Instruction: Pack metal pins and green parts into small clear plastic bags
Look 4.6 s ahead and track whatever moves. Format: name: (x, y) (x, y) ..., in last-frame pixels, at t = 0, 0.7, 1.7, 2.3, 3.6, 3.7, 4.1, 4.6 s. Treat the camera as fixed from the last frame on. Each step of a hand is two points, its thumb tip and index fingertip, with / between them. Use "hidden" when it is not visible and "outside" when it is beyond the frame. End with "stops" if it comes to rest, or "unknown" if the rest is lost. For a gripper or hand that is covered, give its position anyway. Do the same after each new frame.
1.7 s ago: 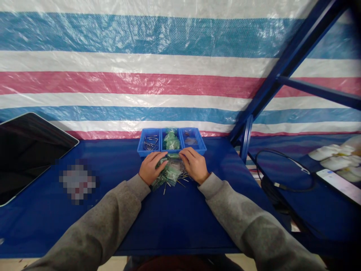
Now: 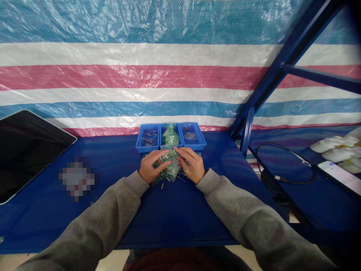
right hand: (180, 158)/(174, 149) (178, 158)/(174, 157) (177, 160)/(173, 157) (178, 158)/(175, 150) (172, 164)/(172, 163) (174, 160)/(174, 161) stops

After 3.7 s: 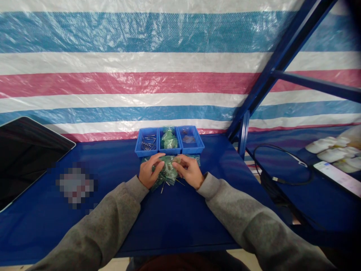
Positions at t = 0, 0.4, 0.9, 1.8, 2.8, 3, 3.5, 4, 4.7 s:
small clear plastic bag with green parts: (169, 162) (169, 161) (169, 160) (174, 159) (189, 170) (189, 170) (189, 170) (189, 170) hidden
right hand: (173, 164)/(174, 165) (174, 165)/(173, 163) (174, 163)/(174, 162) (178, 157)/(179, 158) (182, 150)/(184, 151) (183, 162)/(186, 161) (167, 190)/(163, 188) (162, 189)/(160, 189) (178, 159)/(174, 158)

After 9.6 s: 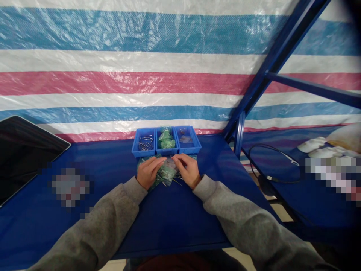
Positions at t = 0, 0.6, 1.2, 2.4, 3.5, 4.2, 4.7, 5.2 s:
left hand: (162, 165)/(167, 160) (160, 164)/(165, 159) (160, 164)/(165, 159) (163, 166)/(165, 164) (160, 163)/(163, 159) (152, 156)/(156, 152) (163, 166)/(166, 164) (163, 165)/(166, 162)
right hand: (176, 159)/(171, 160) (174, 160)/(170, 158) (171, 164)/(169, 163) (173, 163)/(171, 165) (174, 162)/(170, 163) (173, 163)/(170, 161) (178, 183)/(180, 181) (181, 171)/(180, 170)

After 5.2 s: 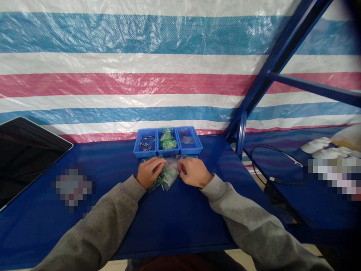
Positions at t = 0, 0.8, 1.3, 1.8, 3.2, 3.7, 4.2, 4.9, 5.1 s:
right hand: (183, 171)/(181, 170) (170, 164)/(167, 163) (172, 165)/(168, 164) (172, 164)/(169, 163) (174, 162)/(170, 163) (171, 165)/(168, 163) (172, 165)/(169, 165) (173, 163)/(170, 165) (174, 162)/(170, 164)

